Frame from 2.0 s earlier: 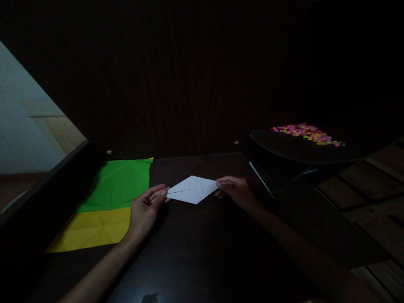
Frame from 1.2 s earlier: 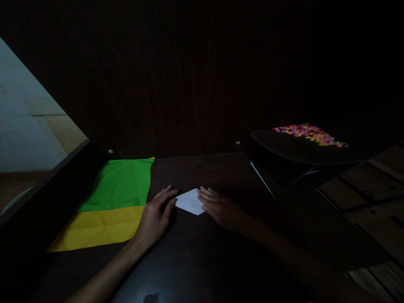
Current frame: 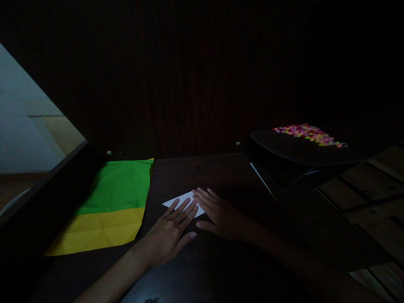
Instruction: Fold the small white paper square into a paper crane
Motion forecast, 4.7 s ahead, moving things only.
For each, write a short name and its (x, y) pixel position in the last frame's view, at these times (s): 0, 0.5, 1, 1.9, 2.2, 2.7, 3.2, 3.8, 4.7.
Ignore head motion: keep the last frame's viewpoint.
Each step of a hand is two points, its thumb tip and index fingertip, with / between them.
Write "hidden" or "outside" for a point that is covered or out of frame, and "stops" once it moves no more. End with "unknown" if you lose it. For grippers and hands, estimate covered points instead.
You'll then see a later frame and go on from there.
left hand: (196, 236)/(203, 210) (194, 234)/(202, 209) (195, 234)/(204, 209) (193, 229)/(197, 202) unknown
right hand: (196, 227)/(192, 198) (198, 224)/(192, 195) (206, 210)/(197, 192) (200, 220)/(196, 196) (203, 213)/(199, 193) (210, 201)/(204, 196) (210, 203)/(204, 196) (208, 206)/(202, 199) (208, 202)/(207, 206)

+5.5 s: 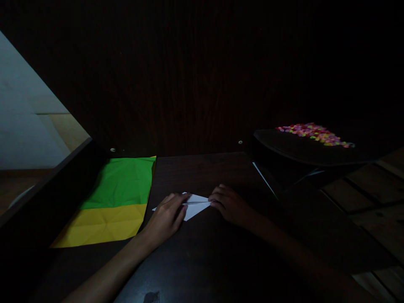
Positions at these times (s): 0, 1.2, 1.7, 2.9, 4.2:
folded white origami paper: (189, 205) (189, 205) (190, 206) (191, 204) (197, 206)
left hand: (185, 207)/(192, 196) (189, 211)/(193, 196) (191, 222)/(196, 199) (193, 224)/(196, 212) (195, 227)/(204, 216)
right hand: (211, 202)/(207, 204) (213, 204)/(207, 205) (213, 210)/(207, 210) (204, 216)/(198, 210) (205, 206)/(199, 203)

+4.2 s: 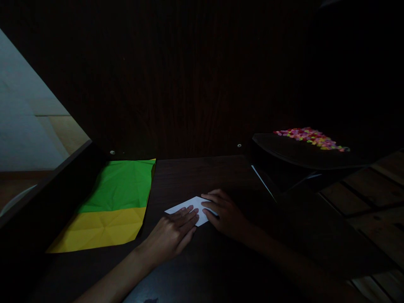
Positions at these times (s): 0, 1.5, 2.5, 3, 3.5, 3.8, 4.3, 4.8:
left hand: (194, 231)/(203, 219) (191, 226)/(200, 217) (191, 227)/(199, 213) (191, 226)/(203, 207) unknown
right hand: (205, 210)/(199, 207) (206, 212)/(200, 211) (205, 217)/(199, 218) (207, 222)/(198, 217) (210, 222)/(203, 216) (208, 221)/(201, 214) (203, 227)/(195, 207) (206, 220)/(198, 209)

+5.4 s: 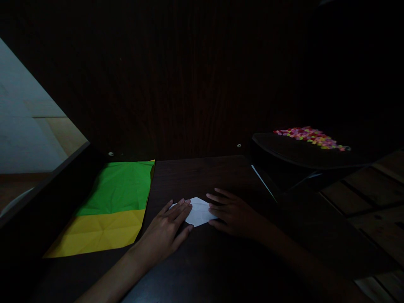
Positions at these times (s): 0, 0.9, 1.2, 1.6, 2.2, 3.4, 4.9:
folded white origami paper: (198, 211) (197, 211) (197, 210) (200, 217) (200, 225) (195, 214) (194, 215)
left hand: (190, 227)/(196, 207) (187, 224)/(189, 204) (187, 225)/(192, 206) (193, 238)/(202, 224) (188, 234)/(200, 223) (188, 226)/(194, 212) (187, 228)/(200, 213)
right hand: (210, 224)/(208, 216) (208, 222)/(206, 204) (206, 225)/(201, 204) (206, 233)/(198, 206) (207, 241)/(197, 212) (206, 216)/(202, 208) (209, 213)/(199, 207)

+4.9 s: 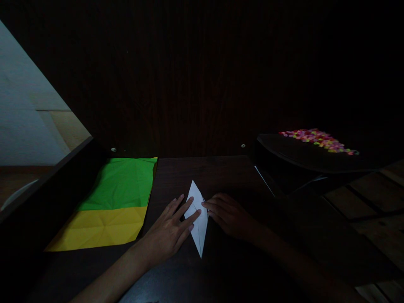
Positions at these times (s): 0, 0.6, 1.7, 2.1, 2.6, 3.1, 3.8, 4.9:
right hand: (212, 213)/(201, 206) (206, 218)/(198, 209) (205, 220)/(197, 213) (204, 220)/(197, 212) (204, 219)/(198, 212) (204, 219)/(199, 213) (205, 221)/(201, 217) (206, 212)/(198, 202)

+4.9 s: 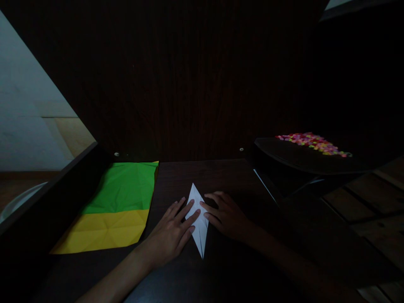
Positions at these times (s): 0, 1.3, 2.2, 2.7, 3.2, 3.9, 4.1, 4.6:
left hand: (192, 229)/(203, 212) (192, 229)/(200, 207) (192, 227)/(201, 213) (187, 224)/(204, 216) (188, 228)/(202, 217) (197, 238)/(202, 225) (196, 236)/(203, 225) (198, 242)/(202, 225)
right hand: (206, 214)/(199, 204) (205, 230)/(200, 196) (204, 213)/(201, 213) (205, 223)/(203, 224) (205, 227)/(201, 228) (207, 239)/(198, 226) (208, 239)/(199, 224) (210, 223)/(199, 221)

